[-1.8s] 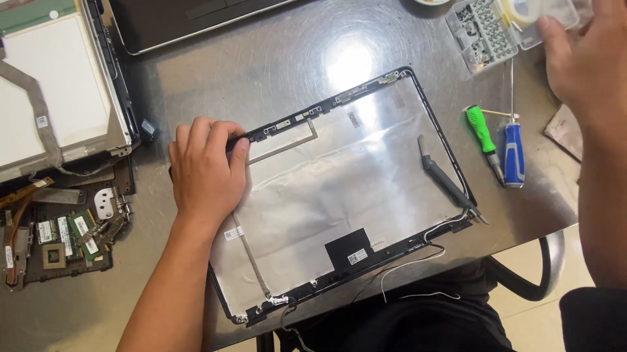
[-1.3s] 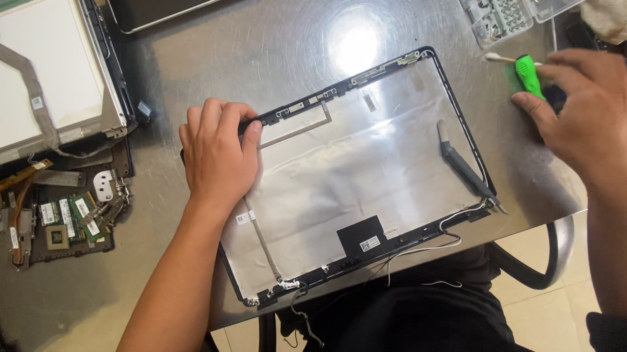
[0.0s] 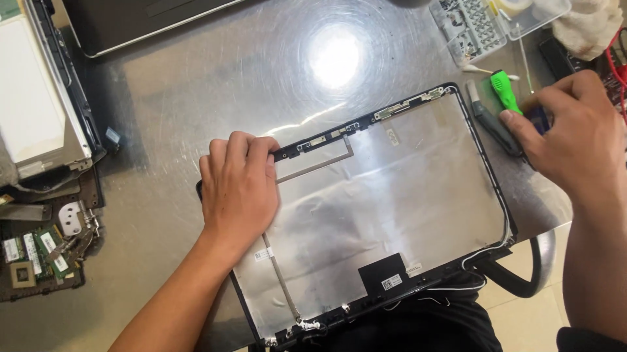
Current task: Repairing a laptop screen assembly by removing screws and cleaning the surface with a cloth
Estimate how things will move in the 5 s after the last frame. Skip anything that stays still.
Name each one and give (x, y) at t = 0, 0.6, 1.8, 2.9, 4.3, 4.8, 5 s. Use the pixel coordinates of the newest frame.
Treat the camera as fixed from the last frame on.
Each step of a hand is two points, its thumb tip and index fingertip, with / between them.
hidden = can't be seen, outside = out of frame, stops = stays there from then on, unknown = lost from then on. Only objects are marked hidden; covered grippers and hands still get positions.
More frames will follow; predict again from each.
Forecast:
laptop screen back cover with foil lining: (364, 215) (359, 215) (364, 222) (359, 216) (367, 233) (349, 218) (342, 206)
green screwdriver: (507, 96) (576, 81) (490, 65) (378, 75) (363, 80) stops
blue and grey screwdriver: (538, 115) (538, 115) hidden hidden (536, 75) (384, 58) (396, 70)
left hand: (266, 160)/(272, 149) (272, 159)/(274, 144) (398, 350)/(442, 321) (327, 160)/(332, 137) (321, 150)/(333, 133) (357, 119)/(360, 119) (359, 121)/(357, 114)
right hand: (506, 112)/(525, 107) (591, 80)/(554, 95) (564, 69)/(489, 21) (391, 76)/(380, 62) (558, 72)/(529, 54) (368, 100)/(375, 53) (384, 88)/(381, 57)

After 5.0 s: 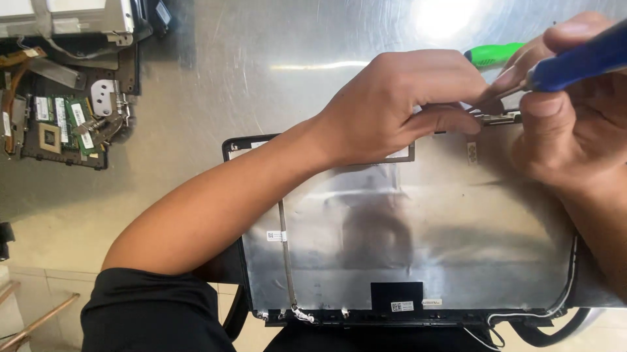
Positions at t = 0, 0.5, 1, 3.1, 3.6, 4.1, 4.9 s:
laptop screen back cover with foil lining: (404, 223) (404, 227) (405, 231) (409, 237) stops
blue and grey screwdriver: (568, 66) (542, 93) (546, 91) (538, 111) (548, 99) (559, 87) (558, 86)
left hand: (481, 126)/(483, 114) (466, 124)/(473, 126) (465, 124)/(484, 119) (465, 127)/(471, 125) (474, 133)/(471, 122) (472, 129)/(478, 118) (473, 128)/(478, 123)
right hand: (539, 90)/(558, 39) (498, 116)/(529, 69) (506, 113)/(536, 64) (579, 123)/(622, 77) unknown

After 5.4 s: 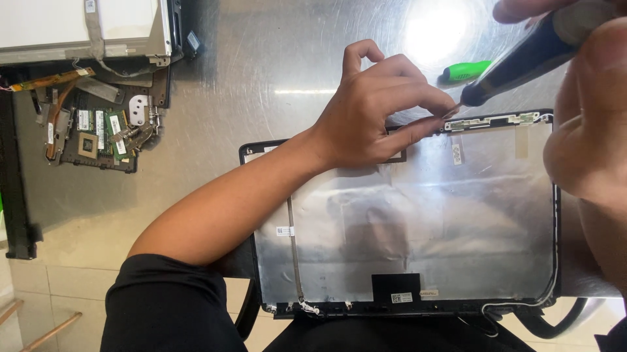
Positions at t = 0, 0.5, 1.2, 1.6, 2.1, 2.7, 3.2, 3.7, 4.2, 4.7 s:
blue and grey screwdriver: (514, 66) (515, 69) (516, 73) (590, 91) (488, 87) (482, 90) (480, 90) (478, 98) (487, 92) (485, 89)
left hand: (444, 119)/(446, 116) (432, 123)/(440, 112) (419, 127)/(425, 122) (408, 173)/(410, 164) (414, 132)/(420, 133) (416, 125)/(414, 129) (414, 124)/(412, 130) (421, 120)/(430, 130) (427, 128)/(426, 127) (429, 128)/(433, 126)

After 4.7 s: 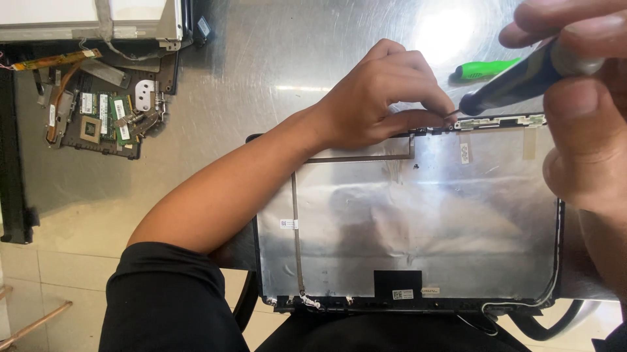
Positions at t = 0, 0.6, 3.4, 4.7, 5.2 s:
laptop screen back cover with foil lining: (407, 215) (406, 214) (402, 219) (398, 225) (398, 227)
blue and grey screwdriver: (509, 85) (493, 89) hidden (425, 110) (426, 111)
left hand: (444, 124)/(449, 122) (452, 135)/(433, 118) (393, 130)/(393, 132) (380, 133)/(383, 132) (389, 132)/(366, 127)
right hand: (575, 90)/(568, 40) (535, 117)/(561, 56) unknown

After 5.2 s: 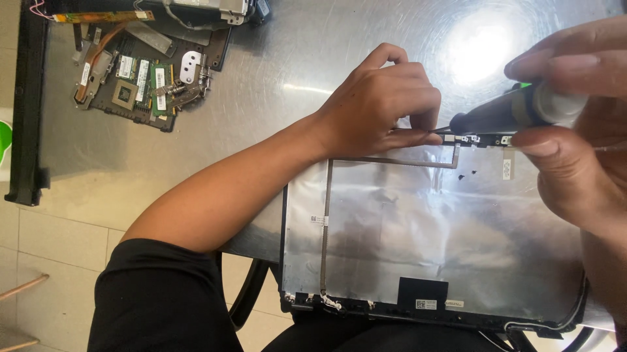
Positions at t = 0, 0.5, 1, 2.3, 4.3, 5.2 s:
blue and grey screwdriver: (498, 114) (507, 99) (506, 107) (504, 112) (547, 99) (500, 80)
left hand: (441, 134)/(422, 125) (450, 134)/(436, 125) (447, 129)/(454, 123) (452, 142)/(439, 127) (432, 139)/(435, 132) (420, 131)/(422, 134)
right hand: (531, 137)/(540, 64) (532, 122)/(565, 63) (537, 124)/(556, 73) (526, 140)/(570, 73) (558, 130)/(541, 54) (505, 85)/(522, 38)

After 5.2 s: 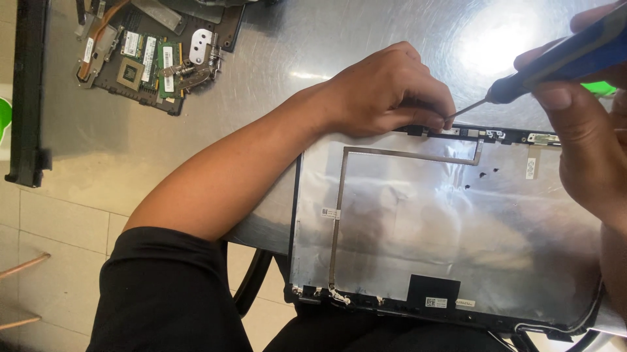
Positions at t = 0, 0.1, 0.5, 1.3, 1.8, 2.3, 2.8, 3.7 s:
blue and grey screwdriver: (539, 72) (537, 74) (538, 82) (539, 82) (532, 88) (541, 89) (538, 110) (539, 97)
left hand: (443, 125)/(445, 128) (444, 127)/(446, 129) (444, 129)/(449, 129) (450, 132)/(440, 122) (456, 135)/(440, 121) (460, 130)/(460, 128) (468, 142)/(461, 121) (472, 134)/(455, 120)
right hand: (546, 78)/(567, 26) (540, 80)/(564, 32) (532, 101)/(527, 79) (565, 102)/(600, 38) (570, 117)/(598, 75) (564, 101)/(584, 25) (519, 127)/(577, 48) (543, 117)/(589, 19)

